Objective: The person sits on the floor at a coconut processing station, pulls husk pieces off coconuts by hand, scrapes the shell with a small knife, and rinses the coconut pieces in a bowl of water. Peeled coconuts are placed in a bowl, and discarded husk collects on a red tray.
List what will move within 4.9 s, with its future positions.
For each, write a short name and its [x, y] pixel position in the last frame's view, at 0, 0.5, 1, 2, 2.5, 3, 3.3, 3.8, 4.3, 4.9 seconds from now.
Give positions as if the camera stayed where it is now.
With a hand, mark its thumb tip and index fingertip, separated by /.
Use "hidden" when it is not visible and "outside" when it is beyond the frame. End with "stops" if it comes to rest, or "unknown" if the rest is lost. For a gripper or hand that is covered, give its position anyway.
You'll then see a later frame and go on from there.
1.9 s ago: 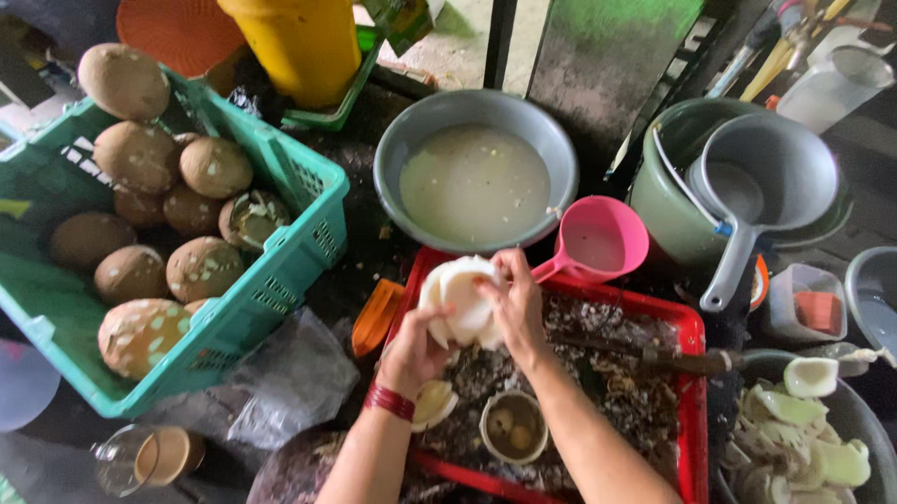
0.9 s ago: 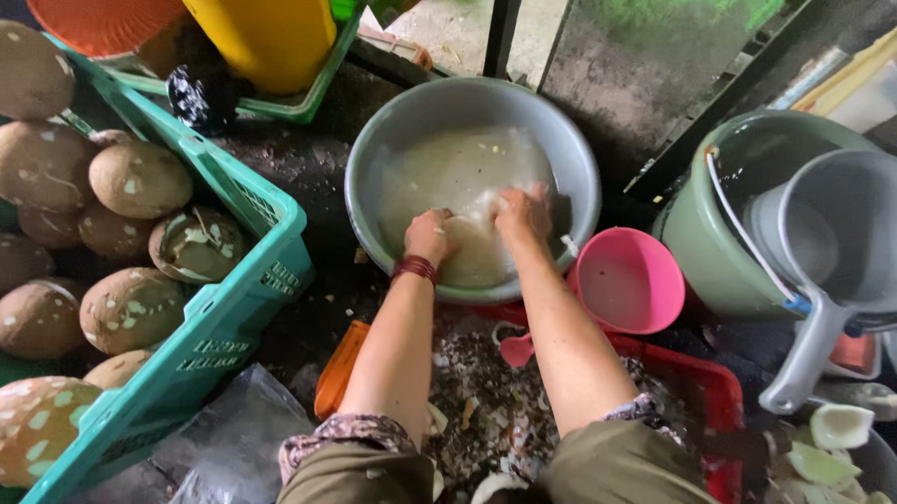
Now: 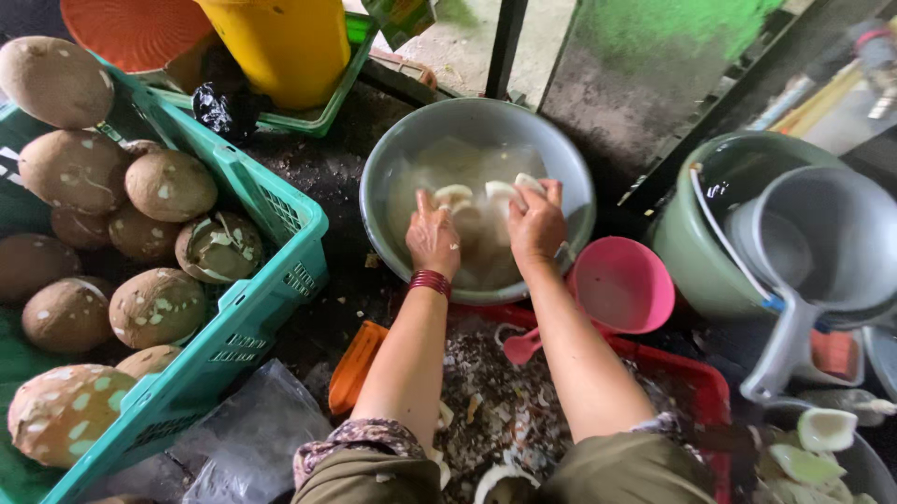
white coconut flesh pieces: [493, 193] [523, 303] [690, 496] outside outside outside hidden hidden hidden hidden
orange-brown coconut with white spots: [73, 413] [73, 413] [73, 413] [73, 413] [73, 413] [73, 413] [73, 413] [21, 441] [471, 197] [390, 211]
speckled brown coconut: [157, 307] [157, 307] [157, 307] [157, 307] [157, 307] [157, 307] [157, 307] [157, 307] [157, 307] [203, 294]
tan coconut: [150, 361] [150, 361] [150, 361] [150, 361] [150, 361] [150, 361] [150, 361] [150, 361] [150, 361] [171, 363]
left hand: [445, 219]/[453, 200] [453, 300]/[430, 254] [633, 489]/[623, 395] [418, 393]/[417, 363] [357, 375]/[349, 350] [405, 380]/[404, 355] [424, 361]/[423, 339] [29, 354]/[19, 328] [221, 301]/[219, 282] [268, 333]/[253, 325]
right hand: [511, 200]/[516, 181] [545, 287]/[551, 253] [665, 458]/[650, 403] outside [702, 443]/[699, 400] [571, 457]/[575, 434] [480, 392]/[474, 379] [103, 443]/[36, 365] [468, 199]/[519, 154] [233, 322]/[176, 264]

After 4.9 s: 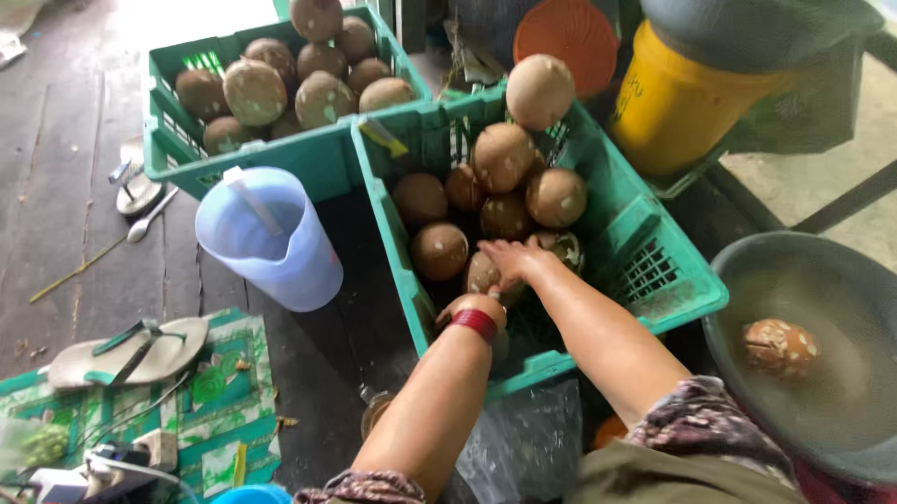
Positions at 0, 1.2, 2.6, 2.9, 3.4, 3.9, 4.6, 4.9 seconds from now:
speckled brown coconut: [491, 273] [877, 379] hidden hidden [781, 291] stops
tan coconut: [474, 319] [791, 366] [718, 468] stops
brown coconut with a thin white line: [439, 251] [439, 251] [592, 229] [773, 361] stops
cracked brown coconut: [559, 253] [559, 253] [774, 316] [837, 405] [879, 366] stops
round light brown coconut: [556, 197] [556, 197] [556, 197] [556, 197] [467, 279] [515, 317] [674, 273] [803, 347]
oval brown coconut: [503, 157] [503, 157] [503, 157] [503, 157] [503, 157] [520, 178] [847, 405] [809, 396]
left hand: [499, 327]/[482, 310] [807, 410]/[748, 315] [602, 262]/[578, 194] [805, 401]/[807, 303] [496, 264]/[490, 228] [528, 315]/[513, 288] [652, 324]/[640, 220] [772, 382]/[808, 309]
right hand: [484, 303]/[468, 235] [857, 366]/outside [737, 329]/[813, 265] [805, 387]/[880, 365] [528, 239]/[530, 200] [494, 209]/[497, 158] [810, 401]/[885, 382] [772, 412]/[796, 399]

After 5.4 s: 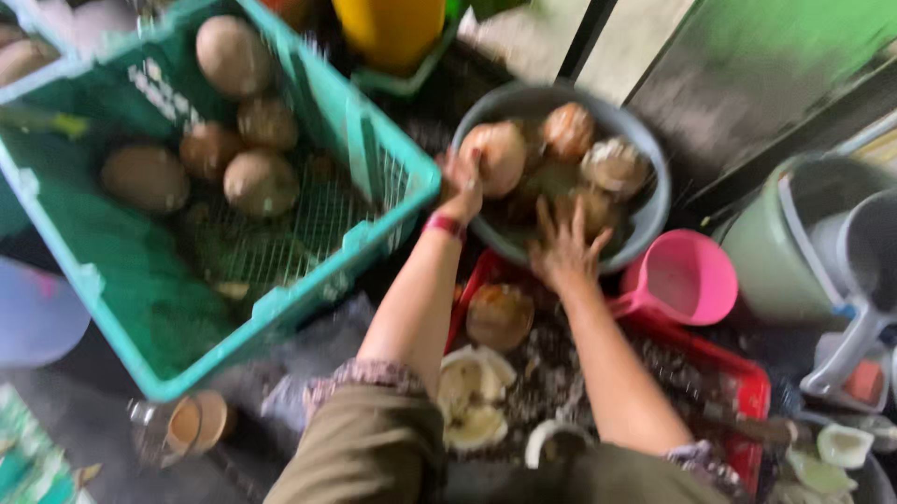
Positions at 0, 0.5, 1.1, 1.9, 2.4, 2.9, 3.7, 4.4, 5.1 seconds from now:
orange-brown coconut with white spots: [568, 130] [568, 130] [568, 130] [568, 130] [568, 130] [568, 130] [556, 134] [571, 136] [611, 151]
tan coconut: [499, 315] [499, 315] [529, 272] [539, 221] stops
oval brown coconut: [586, 213] [589, 220] [589, 220] [580, 207] [574, 199] [588, 215] [604, 221] stops
left hand: [483, 147]/[454, 133] [401, 297]/[408, 275] [533, 304]/[511, 238] [586, 235]/[572, 208] [594, 215]/[578, 196] [573, 175]/[568, 144] [559, 149]/[531, 107] [521, 129]/[524, 117] [532, 124]/[554, 112]
right hand: [529, 242]/[539, 198] [535, 236]/[560, 195] [655, 426]/[673, 396] [634, 418]/[629, 403] [612, 426]/[609, 409] [645, 426]/[647, 413] [657, 415]/[652, 407] [675, 417]/[669, 403] [680, 393]/[679, 379]

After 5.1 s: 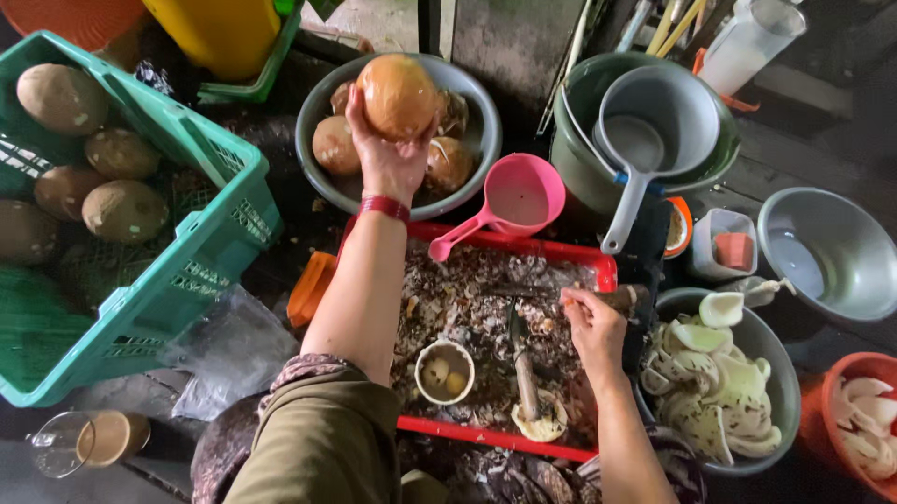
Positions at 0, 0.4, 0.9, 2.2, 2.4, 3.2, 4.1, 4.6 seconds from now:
orange-brown coconut with white spots: [397, 97] [409, 102] [407, 111] [439, 371] [439, 383] [435, 374] [446, 374] [443, 371]
small dark-bladed knife: [521, 358] [521, 358] [572, 341] [503, 338] [494, 362] [456, 398] [474, 363] [507, 407]
left hand: [350, 93]/[380, 80] [361, 98]/[395, 84] [364, 100]/[397, 90] [458, 385]/[428, 302] [456, 407]/[426, 319] [460, 386]/[435, 315] [470, 389]/[438, 317] [462, 402]/[425, 318]
right hand: [572, 302]/[569, 290] [531, 351]/[531, 332] [579, 348]/[570, 301] [498, 322]/[497, 345] [491, 328]/[484, 353] [450, 399]/[481, 334] [469, 369]/[487, 328] [498, 343]/[488, 356]

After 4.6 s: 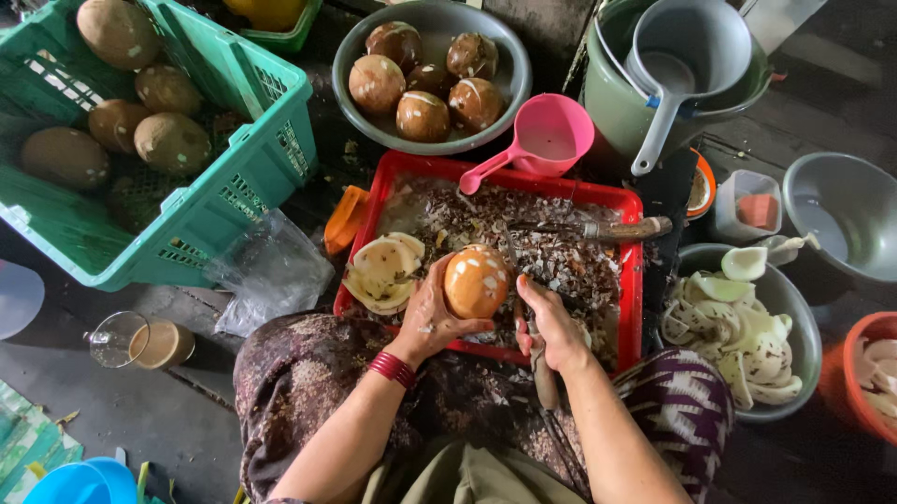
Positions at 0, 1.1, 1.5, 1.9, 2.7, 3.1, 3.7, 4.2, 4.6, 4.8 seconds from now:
small dark-bladed knife: [534, 329] [496, 281] [539, 322] [499, 280] [533, 324] [500, 289] [496, 283] [536, 304] [504, 288] [503, 286]
left hand: [489, 331]/[454, 252] [482, 321]/[468, 251] [481, 322]/[466, 250] [484, 317]/[467, 249] [485, 321]/[458, 249] [495, 314]/[472, 244] [493, 313]/[465, 246] [497, 317]/[466, 249] [495, 323]/[478, 254] [496, 322]/[477, 254]
right hand: [524, 277]/[513, 293] [494, 294]/[505, 257] [526, 276]/[523, 251] [496, 292]/[509, 254] [520, 273]/[515, 290] [491, 294]/[520, 249] [483, 289]/[515, 245] [526, 260]/[530, 246] [491, 296]/[517, 253] [491, 290]/[519, 254]

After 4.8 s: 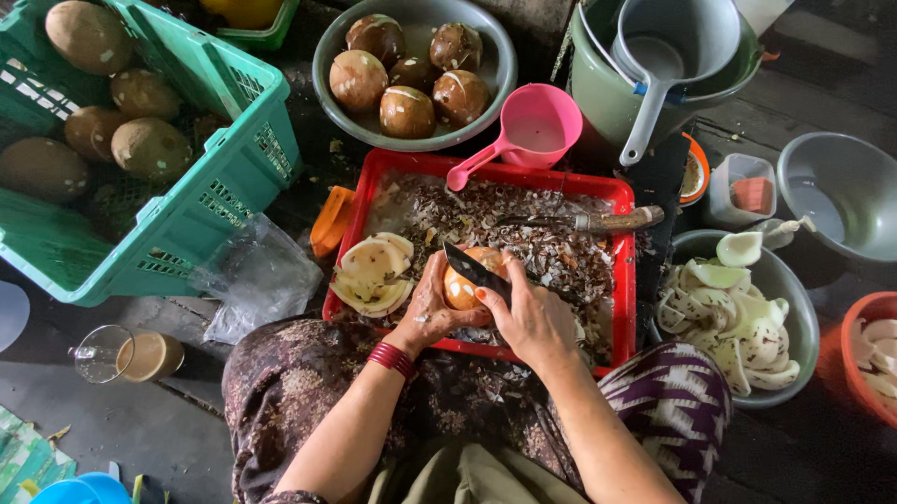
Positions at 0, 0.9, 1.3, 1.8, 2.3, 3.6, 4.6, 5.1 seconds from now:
small dark-bladed knife: [495, 283] [531, 310] [537, 317] [536, 321] [494, 293] [516, 274] [565, 244] [565, 239]
left hand: [489, 319]/[467, 251] [484, 321]/[472, 256] [485, 323]/[443, 248] [485, 333]/[449, 253] [486, 329]/[444, 243] [487, 325]/[450, 247] [481, 324]/[443, 248] [479, 328]/[452, 251]
right hand: [483, 287]/[510, 249] [524, 258]/[516, 248] [526, 264]/[509, 277] [521, 264]/[513, 287] [479, 305]/[510, 258] [506, 275]/[510, 255] [545, 274]/[540, 268] [551, 295]/[533, 266]

